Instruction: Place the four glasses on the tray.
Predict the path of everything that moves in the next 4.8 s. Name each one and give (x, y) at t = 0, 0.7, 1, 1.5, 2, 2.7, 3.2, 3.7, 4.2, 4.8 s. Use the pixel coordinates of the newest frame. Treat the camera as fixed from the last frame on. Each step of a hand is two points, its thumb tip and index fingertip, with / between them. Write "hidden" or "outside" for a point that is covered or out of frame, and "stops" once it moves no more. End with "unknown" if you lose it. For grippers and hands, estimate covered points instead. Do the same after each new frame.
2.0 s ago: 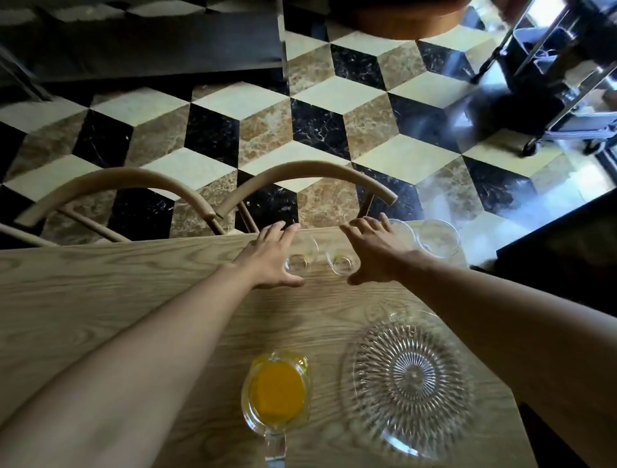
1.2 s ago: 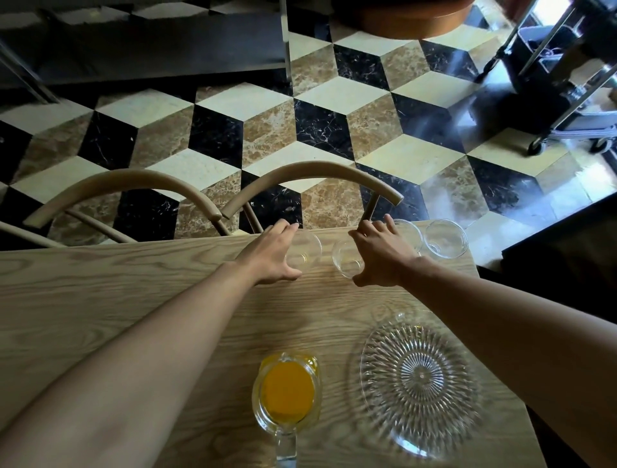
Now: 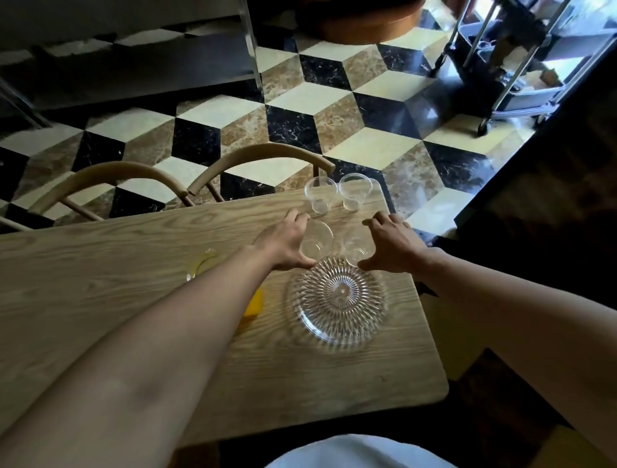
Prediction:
clear drinking glass: (315, 241) (323, 264) (324, 263) (326, 261) (323, 262) stops
clear drinking glass: (360, 247) (358, 260) stops
left hand: (315, 266)/(305, 217) (325, 287)/(314, 247) (326, 284)/(315, 244) (326, 284)/(315, 239) (322, 285)/(313, 241) (325, 291)/(314, 239) (339, 237)/(310, 206) (329, 207)/(311, 173) (331, 207)/(312, 172) (326, 200)/(305, 169)
right hand: (355, 269)/(365, 220) (359, 282)/(361, 239) (355, 281)/(358, 238) (354, 281)/(360, 237) (356, 281)/(358, 236) (354, 284)/(357, 234) (346, 240)/(359, 207) (353, 205)/(366, 167) stops

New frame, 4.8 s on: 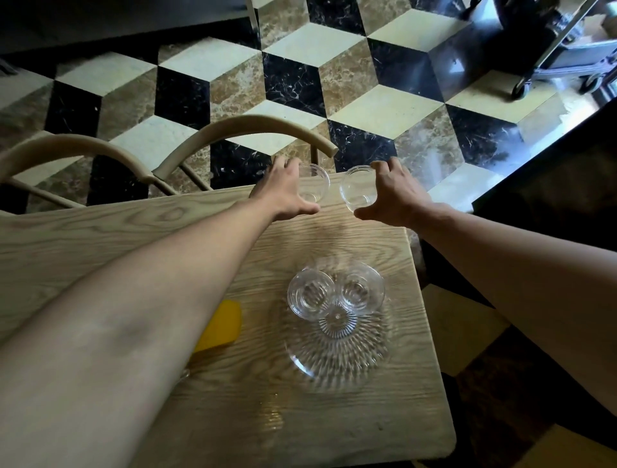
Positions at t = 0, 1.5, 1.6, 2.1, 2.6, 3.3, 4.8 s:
clear drinking glass: (310, 184) (314, 376) (317, 373) (312, 361) (316, 351) (318, 345) (319, 343)
clear drinking glass: (360, 188) (370, 379) (371, 375) (375, 353) (365, 346) (365, 343) (367, 337)
left hand: (322, 209)/(297, 164) (327, 418)/(297, 342) (329, 415)/(299, 341) (330, 396)/(286, 334) (330, 385)/(294, 325) (331, 377)/(295, 315) (337, 381)/(295, 315)
right hand: (353, 216)/(375, 166) (366, 416)/(385, 336) (367, 411)/(383, 334) (371, 387)/(384, 318) (359, 377)/(377, 312) (358, 374)/(376, 312) (365, 367)/(386, 313)

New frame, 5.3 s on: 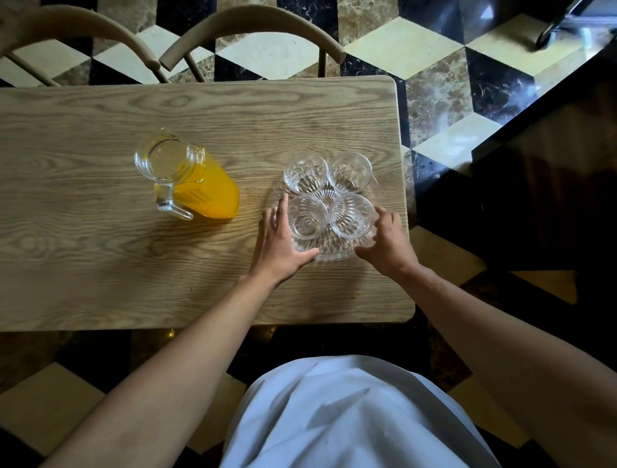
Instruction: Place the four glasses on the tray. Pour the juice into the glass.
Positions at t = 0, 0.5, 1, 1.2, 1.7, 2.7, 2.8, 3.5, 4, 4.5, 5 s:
glass pitcher of orange juice: (193, 179) (193, 179) (193, 179) (193, 179) (193, 179) (195, 175) (195, 175) (205, 220) (288, 287) (347, 289) (367, 280)
left hand: (319, 252)/(279, 194) (304, 272)/(256, 227) (254, 295)/(199, 267) (230, 282)/(174, 254) (198, 233)/(162, 189) (202, 207)/(214, 189) (202, 207)/(214, 189) (221, 267)/(215, 230) (307, 329)/(301, 292) (347, 333)/(337, 284) (363, 322)/(361, 286)
right hand: (354, 251)/(378, 208) (341, 276)/(364, 252) (277, 282)/(288, 249) (240, 261)/(251, 230) (180, 220)/(190, 206) (171, 197)/(169, 206) (171, 195)/(168, 206) (187, 236)/(185, 255) (301, 303)/(288, 318) (369, 301)/(350, 317) (391, 271)/(368, 285)

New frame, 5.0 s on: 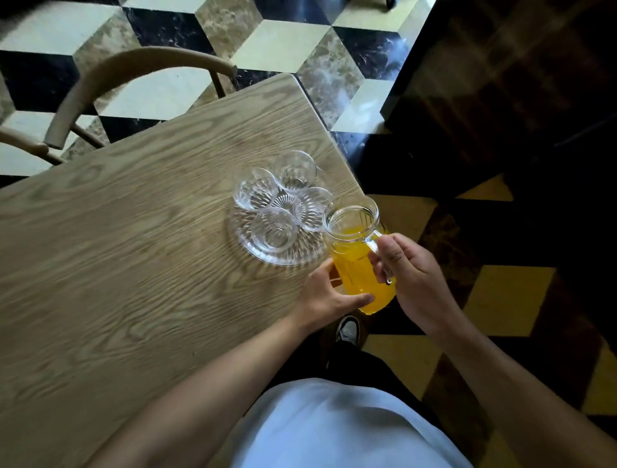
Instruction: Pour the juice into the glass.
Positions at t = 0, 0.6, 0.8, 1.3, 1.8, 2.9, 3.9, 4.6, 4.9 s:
glass pitcher of orange juice: (361, 257) (352, 256) (353, 253) (355, 254) (361, 254) (368, 255) (370, 253) stops
left hand: (374, 296)/(354, 266) (372, 287)/(354, 259) (374, 281)/(361, 255) (375, 282)/(366, 248) (376, 282)/(367, 255) (384, 278)/(372, 258) (385, 275)/(377, 253) stops
right hand: (381, 237)/(366, 260) (360, 223)/(354, 247) (358, 215)/(352, 238) (351, 210)/(347, 235) (349, 201)/(342, 222) (344, 193)/(340, 215) (340, 190)/(340, 215) stops

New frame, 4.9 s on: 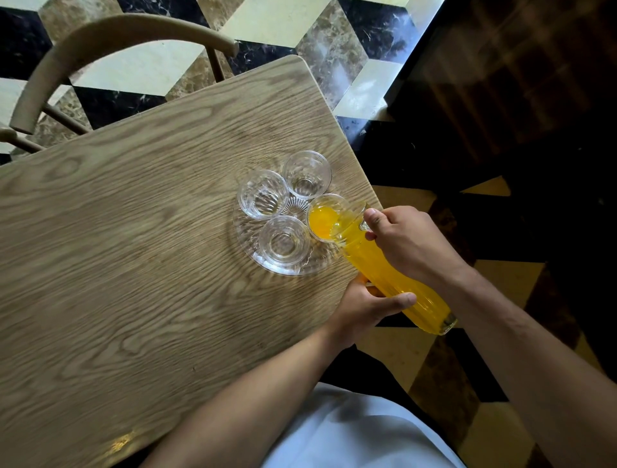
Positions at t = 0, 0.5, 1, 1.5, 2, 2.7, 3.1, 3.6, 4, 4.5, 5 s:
glass pitcher of orange juice: (394, 271) (396, 271) (398, 271) (398, 271) (390, 267) (364, 281) (358, 284) stops
left hand: (408, 294)/(396, 267) (408, 297)/(399, 269) (412, 294)/(403, 270) (414, 293)/(403, 271) (406, 287)/(391, 259) (387, 299)/(375, 277) (381, 302)/(367, 282) (384, 301)/(367, 282) (385, 302)/(369, 280) (387, 299)/(368, 278) (386, 299)/(373, 281)
right hand: (365, 204)/(366, 233) (364, 202)/(368, 234) (366, 200)/(369, 229) (366, 202)/(368, 233) (372, 206)/(368, 233) (334, 224)/(334, 252) (316, 227)/(324, 259) (310, 223)/(323, 252) (309, 221)/(324, 251) (304, 221)/(323, 251) (301, 221)/(322, 247)

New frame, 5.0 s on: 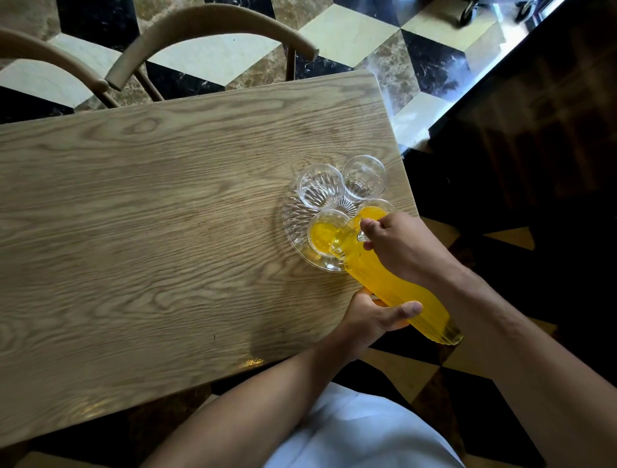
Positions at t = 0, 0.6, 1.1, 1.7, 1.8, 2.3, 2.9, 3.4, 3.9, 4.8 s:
glass pitcher of orange juice: (399, 284) (402, 284) (402, 283) (403, 283) (403, 283) (401, 282) (417, 278) (485, 255) (499, 230) (456, 207)
left hand: (422, 307)/(408, 289) (429, 307)/(411, 288) (429, 304)/(415, 285) (426, 306)/(413, 288) (424, 307)/(412, 289) (423, 307)/(401, 286) (424, 307)/(404, 282) (487, 279)/(448, 265) (502, 250)/(455, 241) (469, 228)/(436, 226)
right hand: (361, 214)/(371, 244) (364, 211)/(371, 240) (364, 210)/(371, 240) (365, 209)/(372, 240) (364, 209)/(372, 241) (368, 212)/(373, 247) (412, 219)/(410, 250) (486, 203)/(489, 232) (491, 177)/(501, 205) (418, 151)/(443, 177)

